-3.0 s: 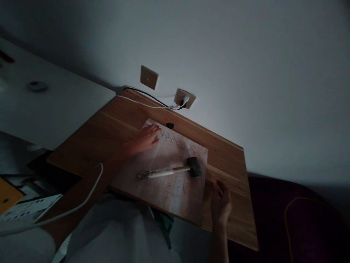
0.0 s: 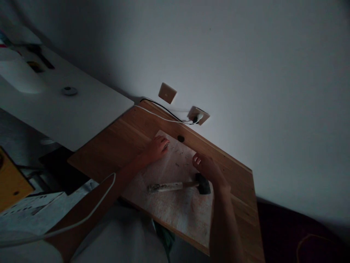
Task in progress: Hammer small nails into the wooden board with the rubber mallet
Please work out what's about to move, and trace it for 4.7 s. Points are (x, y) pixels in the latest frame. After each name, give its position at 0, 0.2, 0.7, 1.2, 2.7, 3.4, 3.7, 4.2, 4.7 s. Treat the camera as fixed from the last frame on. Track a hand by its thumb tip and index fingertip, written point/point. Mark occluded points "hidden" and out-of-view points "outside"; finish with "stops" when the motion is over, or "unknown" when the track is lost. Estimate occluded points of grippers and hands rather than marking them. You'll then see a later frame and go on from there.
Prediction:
right hand: (194, 162)/(192, 162) (190, 158)/(191, 160) (191, 158)/(188, 159) (181, 152)/(182, 155) (180, 151)/(178, 151) (173, 147)/(173, 147) (178, 155)/(178, 157) (168, 144)/(168, 144) (185, 161)/(183, 159)

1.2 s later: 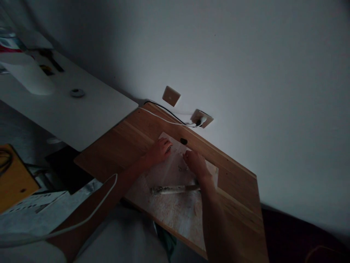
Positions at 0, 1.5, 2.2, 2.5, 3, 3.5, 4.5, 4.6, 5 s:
black rubber mallet with pale handle: (186, 188) (186, 188) (186, 188) (186, 188) (186, 188) (186, 188) (192, 207) (193, 208) (199, 203)
left hand: (170, 149)/(172, 147) (170, 150)/(174, 148) (169, 150)/(175, 147) (169, 150)/(173, 145) (166, 147)/(173, 141) (166, 148)/(173, 143) (182, 187)/(195, 175) (182, 186)/(195, 176) (181, 184)/(192, 178)
right hand: (184, 154)/(185, 158) (183, 153)/(181, 153) (176, 149)/(176, 149) (181, 158)/(181, 160) (171, 146)/(171, 146) (188, 163)/(186, 162) (197, 204)/(189, 201) (198, 203)/(189, 202) (201, 201)/(193, 199)

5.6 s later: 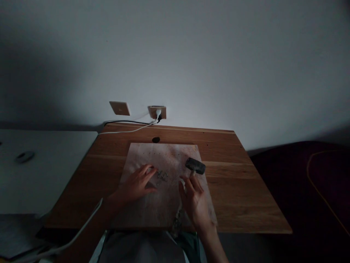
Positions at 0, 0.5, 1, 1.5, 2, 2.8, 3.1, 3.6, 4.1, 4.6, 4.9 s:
left hand: (156, 188)/(158, 170) (155, 178)/(161, 177) (155, 179)/(163, 177) (154, 179)/(160, 170) (163, 186)/(168, 172) (163, 185)/(168, 185) (163, 185)/(168, 186) (164, 182)/(166, 171) (161, 180)/(167, 180) (146, 184)/(149, 176) (140, 205)/(140, 191)
right hand: (181, 183)/(178, 178) (167, 178)/(161, 175) (166, 177)/(158, 176) (173, 177)/(169, 171) (194, 188)/(191, 185) (193, 189)/(189, 187) (194, 190)/(190, 187) (193, 189)/(189, 187) (191, 189)/(190, 184) (189, 192)/(189, 180) (188, 190)/(191, 179)

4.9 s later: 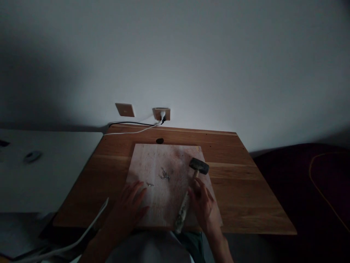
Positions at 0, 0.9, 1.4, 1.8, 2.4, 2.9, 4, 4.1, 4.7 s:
square pale wooden board: (168, 181) (114, 183) (101, 182) (102, 178) (147, 182) (164, 182) stops
black rubber mallet with pale handle: (191, 188) (124, 179) (124, 179) (124, 179) (124, 179) (124, 179) (203, 192) (204, 192) (183, 190)
left hand: (146, 204)/(146, 191) (95, 197)/(103, 189) (64, 178)/(58, 176) (64, 180)/(59, 177) (112, 179)/(110, 175) (124, 183)/(126, 179) (155, 192)/(158, 185) (154, 191)/(157, 184) (150, 191)/(153, 184)
right hand: (193, 190)/(195, 179) (157, 192)/(152, 180) (146, 187)/(145, 176) (144, 188)/(143, 180) (191, 189)/(192, 185) (208, 192)/(209, 189) (208, 198)/(197, 194) (209, 199)/(199, 193) (191, 197)/(183, 202)

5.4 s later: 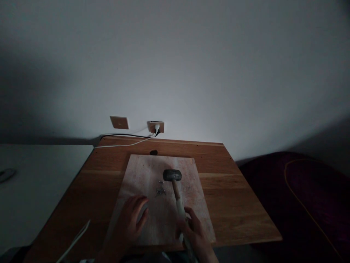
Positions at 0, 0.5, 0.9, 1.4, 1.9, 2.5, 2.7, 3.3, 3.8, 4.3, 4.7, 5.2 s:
black rubber mallet with pale handle: (179, 205) (188, 202) (193, 205) (194, 203) (201, 202) (179, 207) (182, 205) (193, 205) (188, 204) (181, 207) (189, 205) (192, 207)
left hand: (145, 208)/(149, 200) (146, 209)/(150, 202) (147, 209)/(152, 202) (148, 209)/(152, 202) (150, 210)/(154, 203) (149, 212)/(153, 205) (149, 213)/(153, 206) (149, 214)/(153, 206) (149, 215)/(153, 209) (149, 216)/(153, 208) (150, 215)/(154, 208) (151, 214)/(155, 207)
right hand: (179, 216)/(179, 211) (192, 210)/(184, 206) (191, 210)/(185, 205) (196, 208)/(186, 206) (205, 207)/(195, 209) (187, 214)/(177, 218) (187, 213)/(178, 215) (200, 212)/(192, 222) (188, 219)/(186, 210) (185, 220)/(184, 211) (188, 217)/(186, 210) (189, 217)/(187, 214)

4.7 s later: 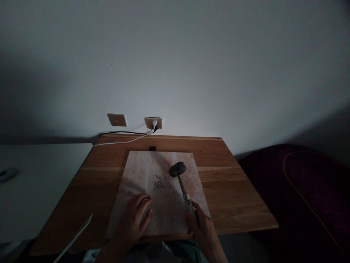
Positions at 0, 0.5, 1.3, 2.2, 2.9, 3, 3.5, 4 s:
black rubber mallet with pale handle: (187, 197) (190, 200) (182, 198) (185, 199) (179, 198) (180, 198) (190, 195) (228, 199)
left hand: (149, 208)/(153, 202) (150, 207)/(154, 201) (151, 207)/(155, 201) (145, 206)/(150, 199) (135, 205)/(141, 199) (134, 205)/(141, 199) (135, 204)/(141, 197) (145, 195)/(151, 190)
right hand: (186, 209)/(185, 203) (187, 208)/(185, 207) (187, 214)/(186, 203) (181, 201)/(182, 190) (173, 185)/(175, 182) (172, 183)/(174, 183) (182, 180)/(183, 180) (215, 197)/(212, 195)

